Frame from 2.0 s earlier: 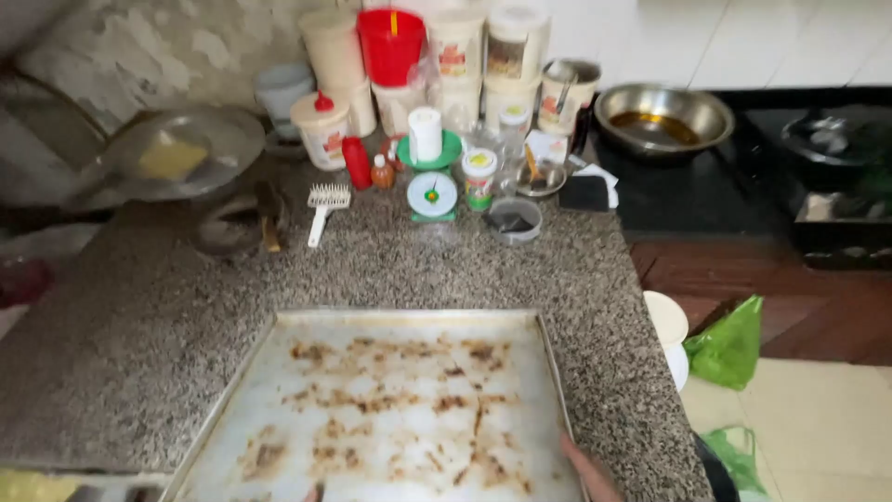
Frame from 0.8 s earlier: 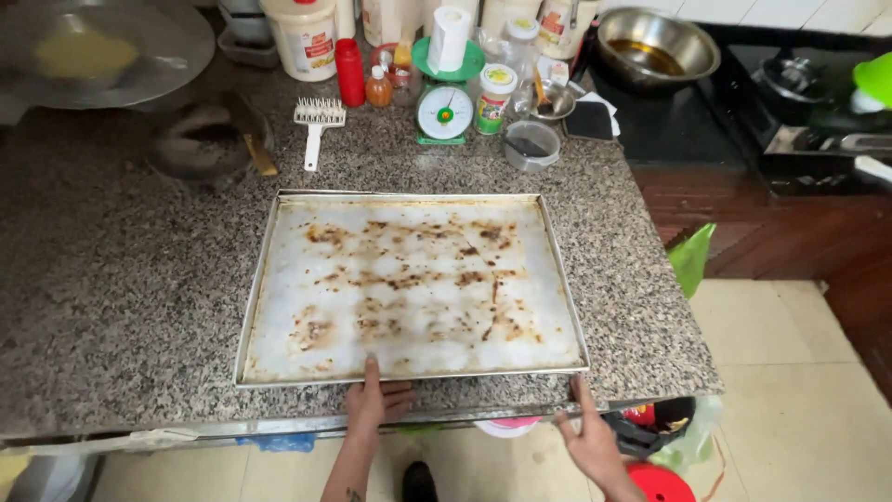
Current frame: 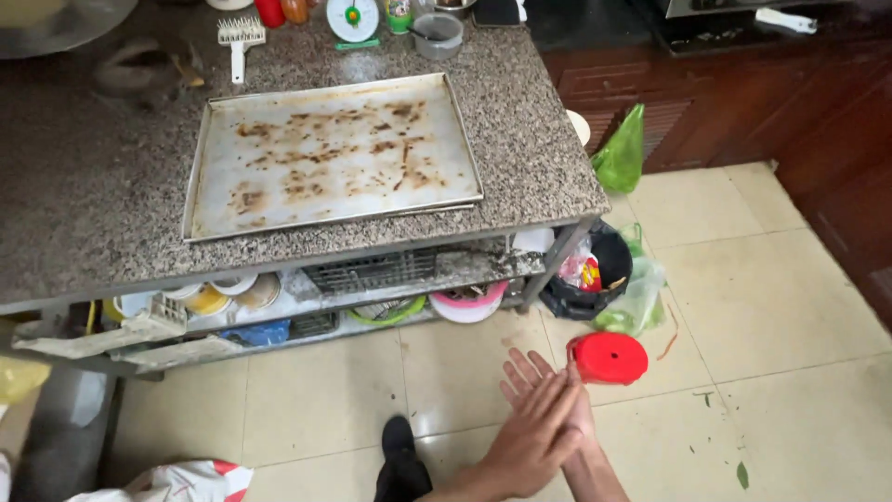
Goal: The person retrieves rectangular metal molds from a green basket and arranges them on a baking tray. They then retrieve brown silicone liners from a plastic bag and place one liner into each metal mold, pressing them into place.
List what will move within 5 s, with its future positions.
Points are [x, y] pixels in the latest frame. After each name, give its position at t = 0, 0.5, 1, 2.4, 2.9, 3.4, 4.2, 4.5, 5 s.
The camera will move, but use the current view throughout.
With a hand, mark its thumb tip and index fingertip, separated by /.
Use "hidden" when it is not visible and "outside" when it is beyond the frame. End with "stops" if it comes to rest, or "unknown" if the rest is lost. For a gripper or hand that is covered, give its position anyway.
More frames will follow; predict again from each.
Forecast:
green plastic basket: [387, 308] [387, 308] [387, 308] hidden hidden [542, 296] [558, 148] [559, 127] [559, 127]
stack of rectangular metal molds: hidden hidden hidden hidden hidden [525, 312] [548, 149] [546, 124] [543, 110]
stack of rectangular metal molds: hidden hidden hidden hidden hidden [488, 292] [512, 144] [515, 123] [515, 123]
stack of rectangular metal molds: hidden hidden hidden hidden hidden [575, 271] [577, 122] [573, 100] [573, 100]
left hand: [578, 431]/[578, 384] [436, 365]/[436, 364] [397, 391]/[400, 377] unknown
right hand: [570, 360]/[529, 350] [475, 398]/[455, 381] [435, 393]/[441, 377] [462, 343]/[459, 339] unknown

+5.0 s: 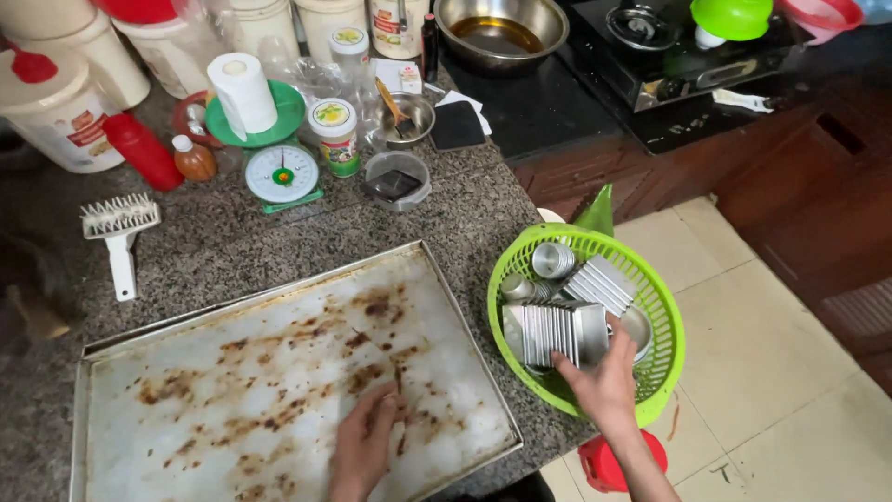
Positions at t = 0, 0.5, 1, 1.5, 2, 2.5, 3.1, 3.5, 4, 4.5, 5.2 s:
stack of rectangular metal molds: [583, 336] [597, 325] [423, 370] [427, 372] [447, 385] [444, 385] [431, 376] [452, 407] [453, 401] [447, 396] [473, 435]
rectangular metal mold: hidden hidden hidden hidden hidden hidden [425, 345] [421, 292] stops
left hand: [389, 399]/[394, 388] [379, 386]/[386, 377] [376, 331]/[399, 312] [405, 368]/[419, 370] [396, 286]/[410, 278] [404, 280]/[414, 269] [419, 343]/[429, 335] [429, 323]/[434, 302] [426, 326]/[434, 304] [449, 370]/[426, 393] [449, 358]/[452, 347]
right hand: [552, 355]/[604, 318] [578, 344]/[627, 305] [439, 368]/[445, 314] [416, 356]/[422, 325] [447, 353]/[447, 344] [444, 351]/[443, 345] [431, 340]/[441, 321] [454, 365]/[450, 359] [456, 357]/[454, 352] [457, 356]/[455, 341] [487, 384]/[476, 371]

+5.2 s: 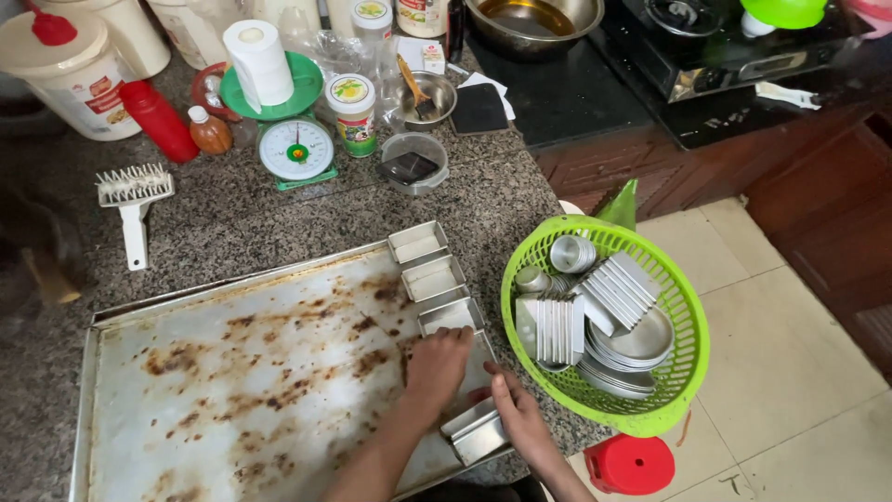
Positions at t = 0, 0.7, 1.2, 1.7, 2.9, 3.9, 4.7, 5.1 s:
stack of rectangular metal molds: [551, 330] [551, 330] [551, 330] [551, 330] [553, 329] [568, 313] [390, 424] [372, 402]
rectangular metal mold: hidden hidden [540, 492] [541, 497] [492, 429] [501, 423] stops
left hand: [458, 349]/[462, 338] [474, 427]/[478, 441] [463, 415]/[484, 388] [537, 461]/[545, 449] [514, 471]/[513, 437] [514, 462]/[502, 419] [362, 438]/[347, 413] [333, 379]/[347, 357]
right hand: [496, 379]/[485, 364] [495, 386]/[486, 364] [566, 414]/[525, 424] [564, 431]/[527, 425] [576, 352]/[602, 316] [582, 349]/[610, 296] [392, 394]/[389, 368] [354, 369]/[371, 334]

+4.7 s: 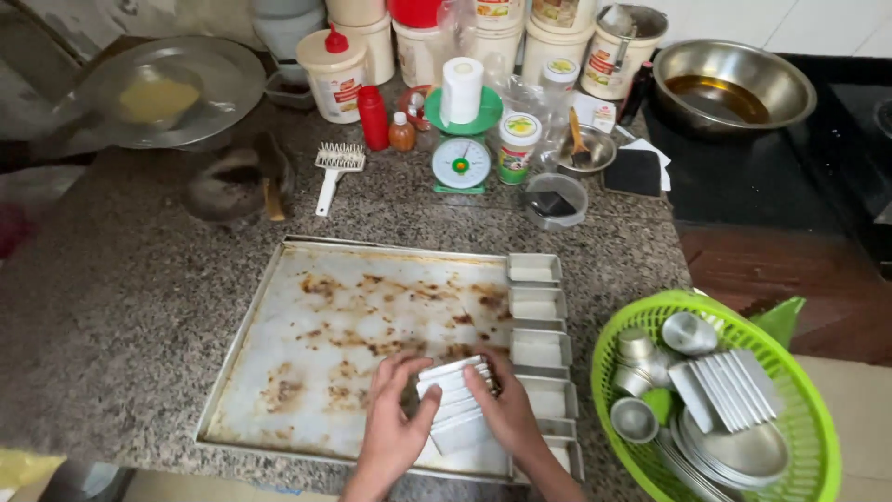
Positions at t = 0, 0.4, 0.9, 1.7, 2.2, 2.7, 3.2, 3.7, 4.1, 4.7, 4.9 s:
stack of rectangular metal molds: [456, 400] [444, 378] [461, 384] [432, 371] [452, 387] [438, 371] [451, 398] [457, 400] [464, 423] stops
left hand: [435, 388]/[430, 364] [426, 340]/[442, 329] [447, 288]/[460, 280] [420, 337]/[433, 339] [357, 280]/[383, 278] [426, 325]/[435, 336] [440, 331]/[454, 322] [460, 319]/[468, 306] [434, 360]/[446, 361] [434, 373]/[453, 361] [457, 357]/[468, 354]
right hand: [469, 370]/[472, 351] [445, 340]/[466, 322] [466, 335]/[480, 331] [425, 331]/[451, 311] [451, 336]/[465, 335] [447, 334]/[462, 323] [460, 345]/[468, 342] [472, 349]/[482, 345] [481, 365]/[491, 354] [489, 368]/[481, 368] [492, 362]/[485, 356]

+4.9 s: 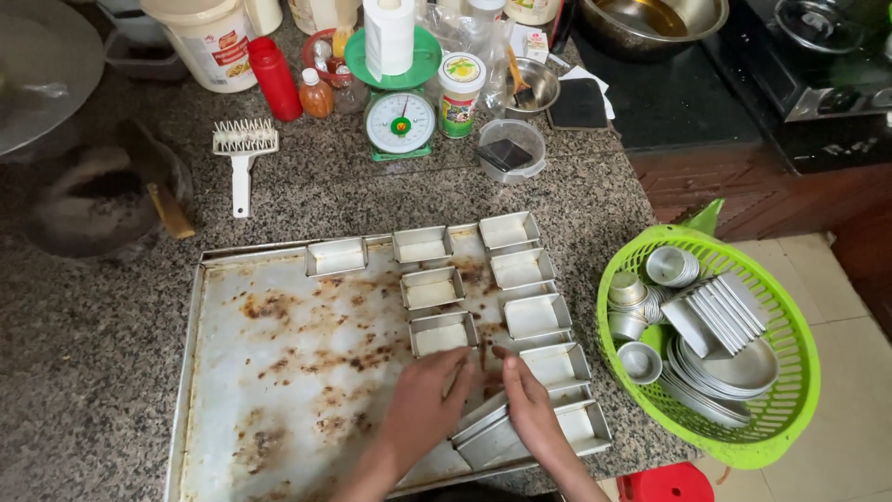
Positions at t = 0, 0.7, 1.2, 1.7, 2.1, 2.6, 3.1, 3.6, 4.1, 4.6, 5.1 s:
stack of rectangular metal molds: [488, 432] [542, 462] hidden hidden hidden hidden hidden hidden hidden hidden hidden
stack of rectangular metal molds: [716, 315] [716, 315] [716, 315] [716, 315] [716, 315] [716, 315] [706, 310] [727, 344] [481, 466] [404, 440] [380, 416]
rectangular metal mold: hidden hidden [555, 496] [542, 498] [466, 443] [464, 448] [465, 457] stops
left hand: [474, 366]/[479, 355] [447, 425]/[459, 417] [436, 428]/[463, 419] outside/[559, 490] [448, 495]/[486, 461] [470, 494]/[487, 464] outside/[481, 482] [607, 495]/[567, 416] outside/[445, 437] [381, 458]/[385, 416] [327, 367]/[338, 372]
right hand: [511, 359]/[492, 347] [592, 388]/[535, 401] [595, 415]/[540, 429] [564, 416]/[531, 386] [615, 413]/[594, 373] [756, 338]/[777, 317] [694, 324]/[743, 269] [785, 351]/[729, 327] [551, 462]/[514, 414] [400, 421]/[415, 362] [370, 376]/[396, 355]

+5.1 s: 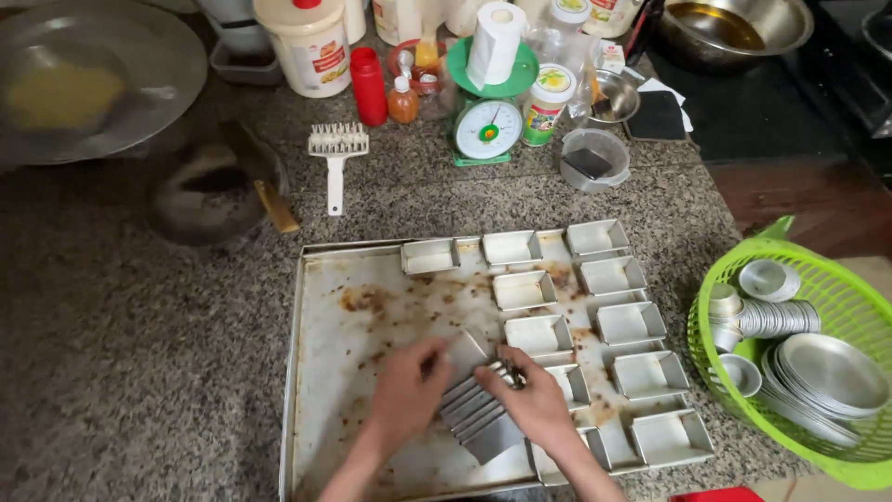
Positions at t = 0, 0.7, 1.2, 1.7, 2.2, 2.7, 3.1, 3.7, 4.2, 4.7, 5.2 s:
stack of rectangular metal molds: [481, 411] [497, 408] [488, 410] [510, 428] [506, 436] [508, 479] outside outside outside outside outside
rectangular metal mold: [457, 360] [438, 299] stops
rectangular metal mold: hidden hidden hidden hidden hidden hidden hidden hidden outside [458, 462] [465, 488]
left hand: [446, 360]/[453, 365] [426, 335]/[444, 325] [472, 359]/[486, 354] [436, 387]/[448, 372] [464, 380]/[464, 360] [440, 437]/[450, 422] [444, 433]/[459, 412] [504, 481]/[507, 455] outside outside/[472, 485] outside
right hand: [480, 371]/[496, 353] [500, 368]/[514, 356] [487, 367]/[488, 360] [508, 380]/[508, 374] [506, 392]/[513, 377] [503, 430]/[509, 395] [550, 459]/[545, 435] [535, 475]/[529, 449] outside/[524, 454] [593, 495]/[581, 464] [511, 492]/[517, 424]

